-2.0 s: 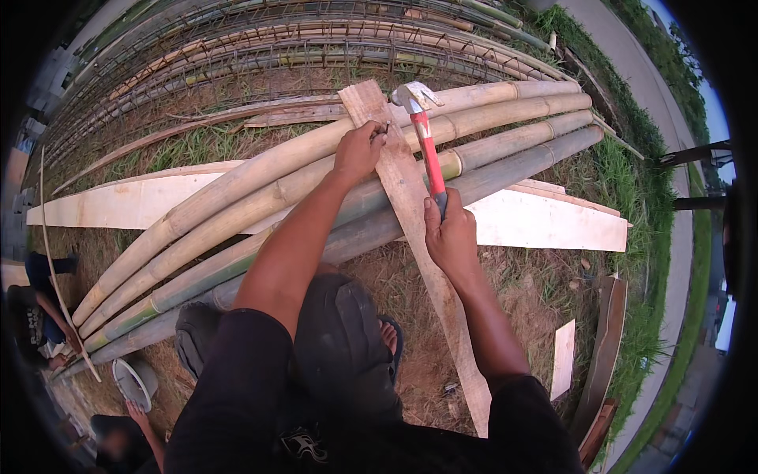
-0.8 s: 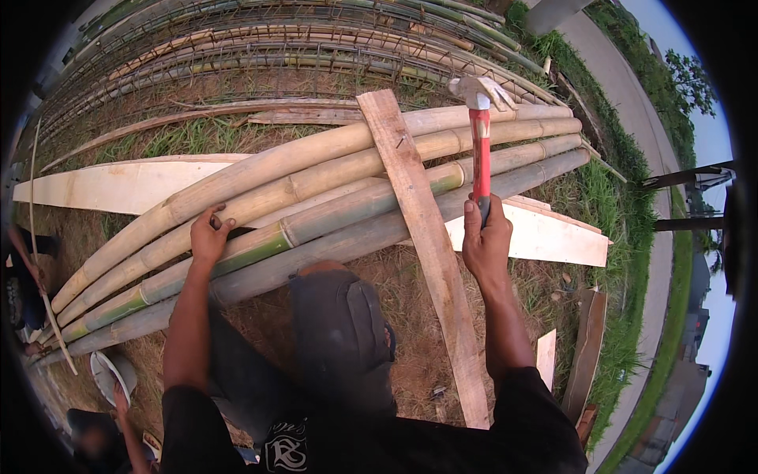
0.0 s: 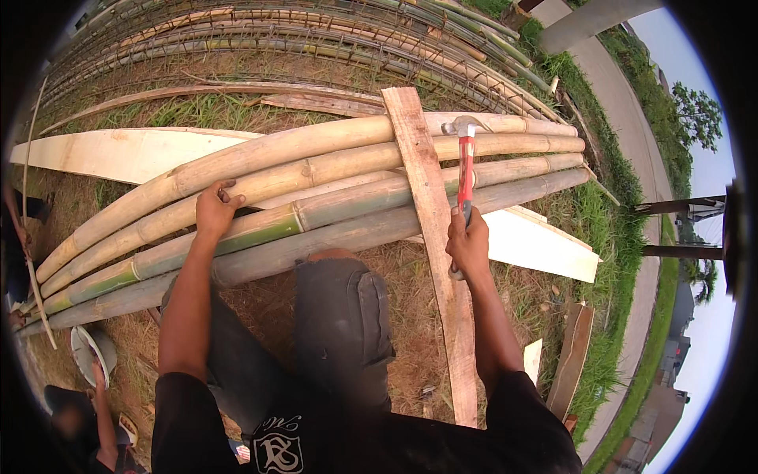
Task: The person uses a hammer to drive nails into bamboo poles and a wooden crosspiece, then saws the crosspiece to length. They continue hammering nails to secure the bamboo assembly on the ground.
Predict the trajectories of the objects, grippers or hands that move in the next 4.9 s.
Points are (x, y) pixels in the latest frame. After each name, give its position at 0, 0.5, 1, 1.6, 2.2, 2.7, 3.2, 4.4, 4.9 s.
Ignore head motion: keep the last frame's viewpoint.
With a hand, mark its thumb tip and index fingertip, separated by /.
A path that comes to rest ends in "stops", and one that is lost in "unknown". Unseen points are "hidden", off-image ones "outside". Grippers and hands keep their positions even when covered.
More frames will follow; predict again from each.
red-handled claw hammer: (465, 175) (490, 148) (444, 167) (491, 187) (458, 256) (447, 255) (451, 249) (454, 195) (464, 194)
metal nail: hidden hidden hidden hidden (385, 200) (409, 209) (424, 176) (415, 178) (422, 177)
left hand: (239, 195)/(230, 179) (231, 201)/(222, 186) (239, 196)/(229, 183) (233, 196)/(225, 181) (375, 185)/(375, 180) (396, 209)/(391, 201) (411, 171)/(411, 168) (407, 173)/(404, 169) (384, 159)/(382, 143)
right hand: (451, 209)/(455, 209) (466, 195)/(462, 201) (428, 210)/(433, 212) (474, 220)/(466, 223) (444, 290)/(444, 286) (438, 292)/(443, 287) (442, 287)/(447, 280) (456, 248)/(463, 239) (473, 245)/(481, 236)

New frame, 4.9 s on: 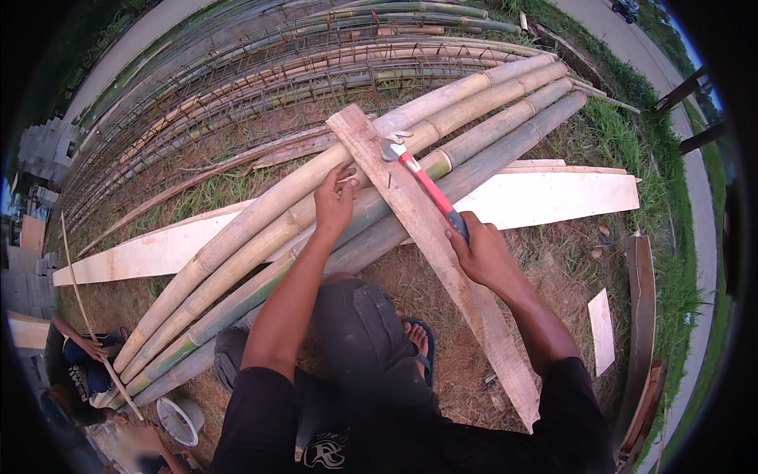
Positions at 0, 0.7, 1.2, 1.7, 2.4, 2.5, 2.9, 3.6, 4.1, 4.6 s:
red-handled claw hammer: (426, 182) (453, 196) (486, 131) (463, 174) (209, 310) (214, 358) (270, 427) stops
hand saw with flag-pattern handle: hidden hidden hidden (330, 464) (330, 464) (314, 464) (322, 457) outside (139, 428) (24, 214)
left hand: (353, 180)/(348, 165) (228, 287)/(228, 282) (190, 315)/(190, 308) (163, 350)/(165, 344) (268, 434)/(266, 441) (302, 460)/(304, 471) (321, 464)/(327, 473) outside (120, 456)/(137, 456) unknown
right hand: (453, 230)/(462, 216) (453, 240)/(460, 229) (484, 212)/(486, 196) (454, 226)/(465, 220) (227, 323)/(214, 313) (205, 361)/(197, 357) (223, 392)/(217, 388) (238, 200)/(242, 180) unknown

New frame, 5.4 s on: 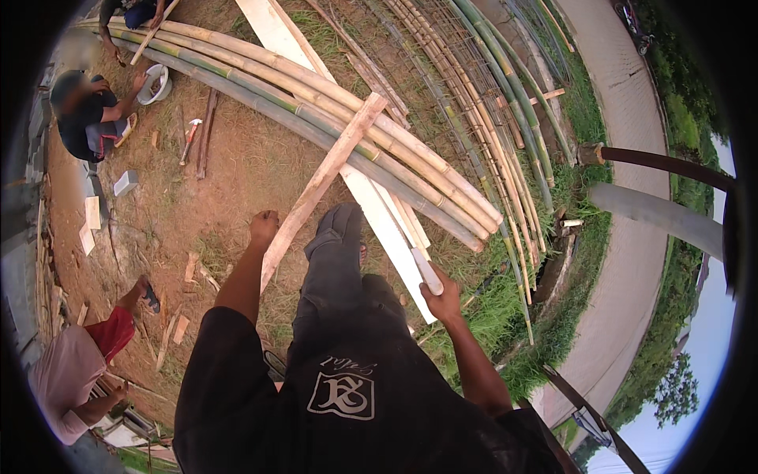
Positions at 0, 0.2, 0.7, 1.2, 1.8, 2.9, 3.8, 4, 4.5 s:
hand saw with flag-pattern handle: (412, 245) (386, 217) (376, 197) (371, 182) (332, 161) (342, 162) (370, 176) (357, 167) (364, 178)
long tapered wooden plank: (290, 228) (290, 228) (289, 217) (300, 210) (306, 209) (305, 211) (303, 213) (303, 217) (305, 211)
left hand: (274, 211)/(276, 218) (310, 207)/(307, 212) (326, 169)/(325, 176) (321, 156)/(318, 170) (320, 155)/(315, 173) (314, 159)/(314, 170) (317, 158)/(319, 168) (316, 159)/(316, 168) (315, 161)/(311, 172)
right hand: (422, 284)/(429, 262) (403, 245)/(404, 222) (392, 217)/(388, 198) (396, 210)/(393, 191) (371, 190)/(363, 173) (369, 182)/(361, 166) (385, 198)/(378, 181) (381, 192)/(376, 175) (387, 199)/(381, 182)

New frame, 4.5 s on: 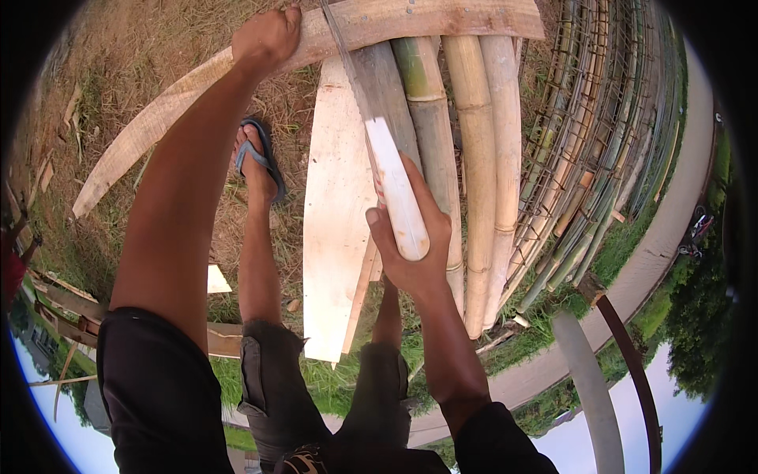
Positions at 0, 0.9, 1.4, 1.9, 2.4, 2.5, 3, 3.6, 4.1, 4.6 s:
hand saw with flag-pattern handle: (370, 116) (362, 56) outside outside (369, 63) (363, 98) (352, 64) (377, 145) (375, 162) (359, 65)
long tapered wooden plank: (166, 109) (161, 103) (171, 100) (167, 98) (179, 83) (183, 74) (194, 65) (243, 79) (247, 79) (243, 95)
left hand: (301, 8)/(283, 29) (292, 4)/(274, 24) (302, 5)/(281, 29) (291, 10)/(278, 25) (285, 0)/(265, 19) outside/(261, 17) (276, 4)/(252, 24) (272, 9)/(258, 25) (276, 3)/(261, 24) (230, 36)/(217, 63)
right hand: (375, 225)/(401, 171) (374, 158)/(390, 99) (341, 93)/(360, 42) (314, 79)/(335, 23) (367, 192)/(390, 123) (366, 226)/(388, 152) (338, 185)/(361, 110) (393, 266)/(412, 210) (393, 289)/(412, 232) (359, 167)/(377, 100)

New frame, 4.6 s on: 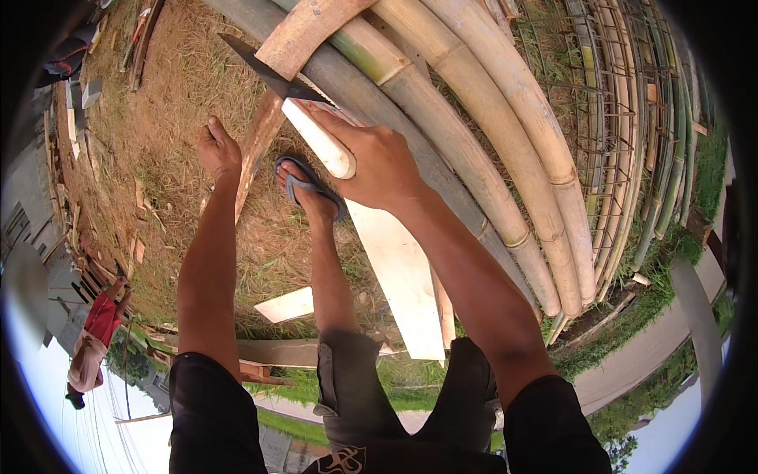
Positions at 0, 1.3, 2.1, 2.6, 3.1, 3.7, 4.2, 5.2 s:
hand saw with flag-pattern handle: (291, 92) (364, 202) outside outside outside (81, 60) (51, 95) hidden
long tapered wooden plank: (258, 148) (244, 279) (91, 271) (33, 220) (26, 198) (32, 223) (31, 198) hidden
left hand: (219, 113)/(225, 134) (263, 289)/(230, 259) (101, 289)/(101, 276) (39, 237)/(34, 234) (28, 205)/(29, 204) (32, 221)/(33, 224) (33, 197)/(35, 201) unknown
right hand: (348, 174)/(323, 111) (428, 328)/(378, 316) unknown

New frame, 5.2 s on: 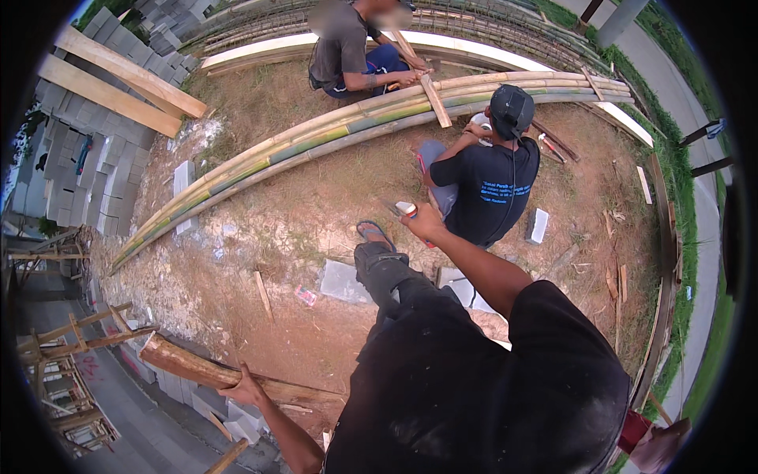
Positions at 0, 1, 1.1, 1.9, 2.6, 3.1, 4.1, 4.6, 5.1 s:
hand saw with flag-pattern handle: (400, 211) (411, 180) (400, 177) stops
long tapered wooden plank: (237, 382) (255, 168) (258, 171) (286, 185) (296, 169) hidden hidden (319, 171) (319, 171)
left hand: (240, 363)/(217, 380) (246, 138)/(236, 148) (253, 141)/(241, 151) (289, 162)/(269, 168) (299, 187)/(297, 184) (443, 267)/(442, 268) (582, 347)/(579, 347) (628, 271)/(623, 274) (610, 166)/(602, 165)
right hand: (401, 221)/(413, 213) (348, 183)/(362, 175) (339, 186)/(353, 181) (291, 216)/(295, 214) (349, 315)/(347, 318) (408, 353)/(404, 355) (566, 366)/(559, 370) (608, 329)/(602, 333) (642, 239)/(642, 242)

